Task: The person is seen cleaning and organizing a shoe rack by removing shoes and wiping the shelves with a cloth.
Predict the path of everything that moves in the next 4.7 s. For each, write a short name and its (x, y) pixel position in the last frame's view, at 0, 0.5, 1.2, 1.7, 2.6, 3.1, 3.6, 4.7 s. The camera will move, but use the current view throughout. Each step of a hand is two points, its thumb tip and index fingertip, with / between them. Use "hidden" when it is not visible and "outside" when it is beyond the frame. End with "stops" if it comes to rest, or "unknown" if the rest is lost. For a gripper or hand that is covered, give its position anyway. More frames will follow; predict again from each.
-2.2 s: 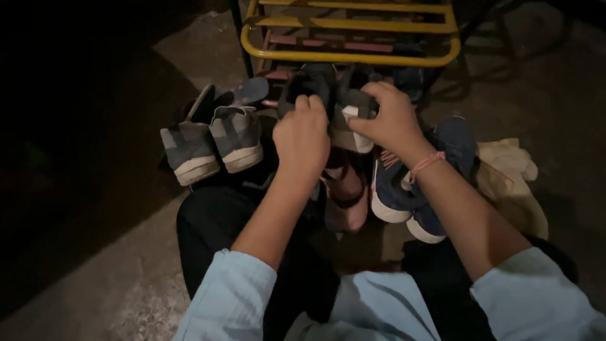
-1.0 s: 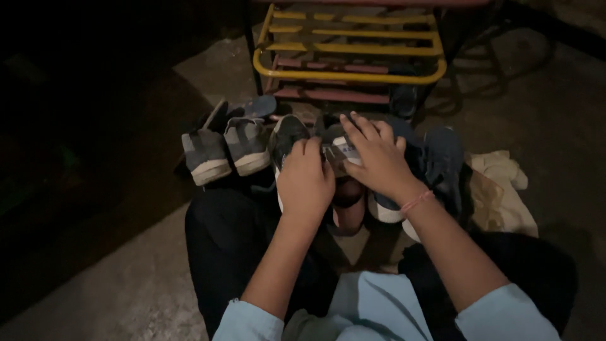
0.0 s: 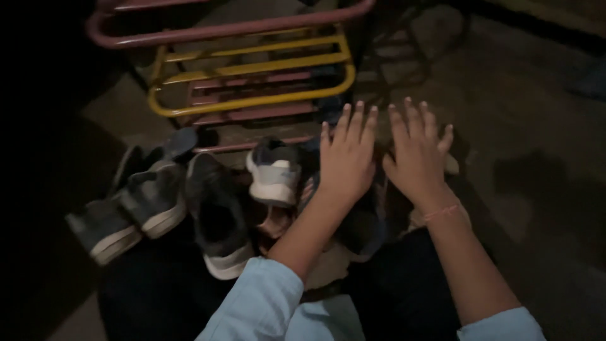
beige cloth with red trim: (447, 175) (433, 165) (449, 92) outside (283, 10) (294, 16) (283, 41) (272, 60)
left hand: (367, 159)/(372, 109) (403, 188)/(414, 148) (428, 111)/(424, 64) (269, 22)/outside (242, 66)/(218, 22) (257, 77)/(223, 31) (245, 90)/(201, 33) (241, 100)/(199, 33)
right hand: (388, 158)/(393, 110) (416, 195)/(426, 153) (453, 113)/(447, 102) (316, 23)/outside (277, 41)/outside (265, 18)/(282, 6) (260, 46)/(263, 22) (254, 59)/(253, 32)

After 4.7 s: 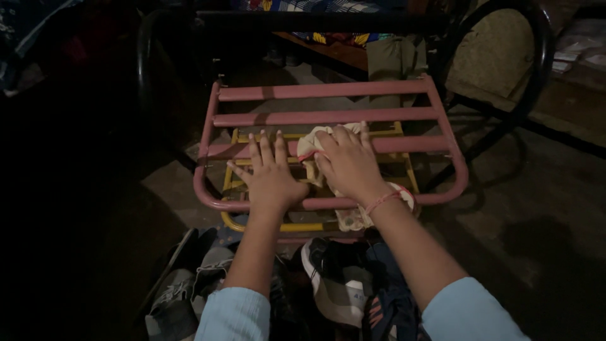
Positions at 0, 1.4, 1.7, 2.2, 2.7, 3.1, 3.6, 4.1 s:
beige cloth with red trim: (333, 156) (366, 145) stops
grey lace-up sneaker: (172, 305) (172, 305) (172, 305) (172, 305) (172, 305) (156, 317) (170, 298) (185, 292)
grey lace-up sneaker: (212, 275) (212, 275) (212, 275) (212, 275) (212, 275) (212, 275) (212, 287) (228, 277)
left hand: (302, 188)/(276, 132) (304, 218)/(294, 170) (290, 235)/(268, 189) (222, 279)/(179, 234) (176, 287)/(131, 253) (177, 305)/(136, 289) (185, 304)/(171, 290) (205, 305)/(178, 282)
right hand: (320, 157)/(321, 134) (319, 210)/(332, 178) (301, 227)/(313, 189) (226, 264)/(230, 222) (169, 288)/(165, 253) (156, 299)/(173, 293) (181, 300)/(190, 292) (205, 297)/(212, 289)

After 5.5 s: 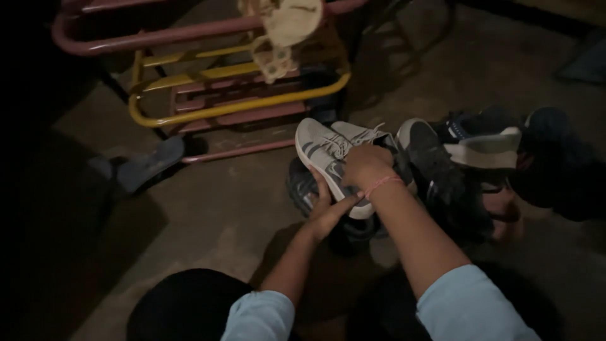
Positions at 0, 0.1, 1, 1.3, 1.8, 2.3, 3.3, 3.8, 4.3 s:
grey lace-up sneaker: (331, 166) (337, 161) (383, 155) (370, 153) (381, 151) (395, 149) stops
grey lace-up sneaker: (379, 152) (383, 147) (430, 139) (427, 143) (446, 138) stops
pink and yellow metal shoe rack: (227, 66) (227, 66) (227, 66) (227, 66) (227, 66) (227, 66) (253, 53) (242, 78) (236, 91)
left hand: (359, 196)/(306, 169) (360, 189)/(312, 164) (405, 182)/(354, 154) (380, 178)/(348, 155) (334, 150)/(312, 83) (255, 141)/(231, 72) (246, 128)/(239, 129) (231, 159)/(227, 162) (233, 177)/(222, 174)
right hand: (350, 185)/(360, 174) (358, 184)/(366, 175) (402, 176)/(413, 167) (387, 173)/(390, 164) (360, 121)/(362, 81) (288, 113)/(281, 70) (268, 120)/(275, 113) (256, 157)/(265, 148) (250, 173)/(258, 160)

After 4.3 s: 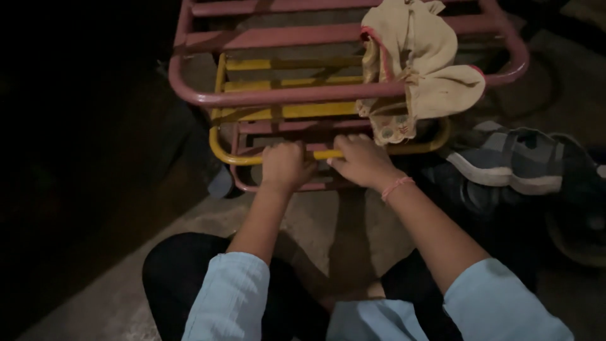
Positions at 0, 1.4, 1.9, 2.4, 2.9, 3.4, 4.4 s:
pair of blue flip-flops: (204, 170) (205, 191) (209, 195) (100, 126) outside hidden outside
left hand: (311, 162)/(300, 157) (193, 201)/(165, 187) (194, 203)/(182, 202) (151, 173)/(128, 163) (39, 48)/outside outside (591, 159)/(597, 153)
right hand: (331, 162)/(339, 151) (206, 215)/(219, 174) (221, 184)/(222, 185) (136, 157)/(126, 135) outside unknown

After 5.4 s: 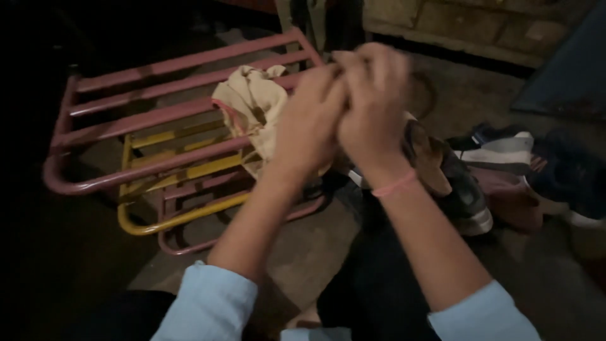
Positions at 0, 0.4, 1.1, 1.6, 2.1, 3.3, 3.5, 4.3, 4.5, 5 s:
beige cloth with red trim: (254, 112) (258, 83) (258, 89) (258, 115) (255, 113) (211, 155) (209, 152) (208, 150) (216, 152) (214, 157)
left hand: (346, 111)/(351, 72) (250, 105)/(217, 68) (251, 121)/(221, 82) (226, 137)/(197, 113) (229, 140)/(204, 109) (134, 129)/(108, 101) (151, 136)/(135, 111) (156, 137)/(141, 128) (157, 137)/(142, 126) (146, 131)/(132, 119)
right hand: (342, 73)/(341, 52) (253, 108)/(254, 79) (258, 124)/(257, 94) (233, 133)/(240, 102) (231, 127)/(237, 104) (158, 134)/(153, 113) (160, 137)/(151, 109) (164, 131)/(161, 102) (193, 119)/(206, 86) (168, 139)/(159, 122)

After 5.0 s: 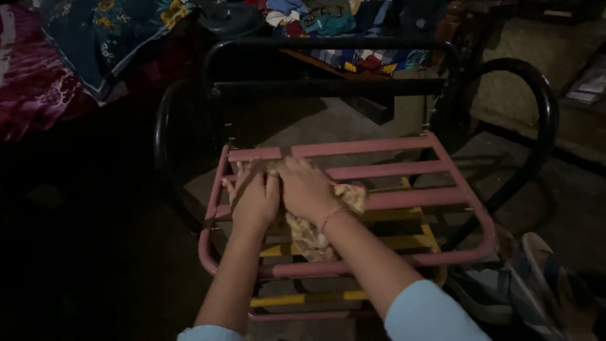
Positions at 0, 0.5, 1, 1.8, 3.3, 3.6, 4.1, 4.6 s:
beige cloth with red trim: (322, 208) (407, 204) (333, 193) (335, 202) (341, 211) (393, 210) (407, 202) (407, 199)
left hand: (272, 174)/(260, 159) (287, 185)/(269, 170) (288, 181)/(270, 162) (279, 185)/(274, 169) (280, 193)/(272, 171) (280, 193)/(274, 169) (277, 188)/(269, 168) (274, 186)/(267, 168)
right hand: (288, 184)/(282, 167) (380, 167)/(391, 150) (297, 165)/(293, 139) (295, 174)/(298, 162) (309, 186)/(315, 160) (359, 182)/(358, 164) (384, 169)/(389, 148) (389, 172)/(393, 148)

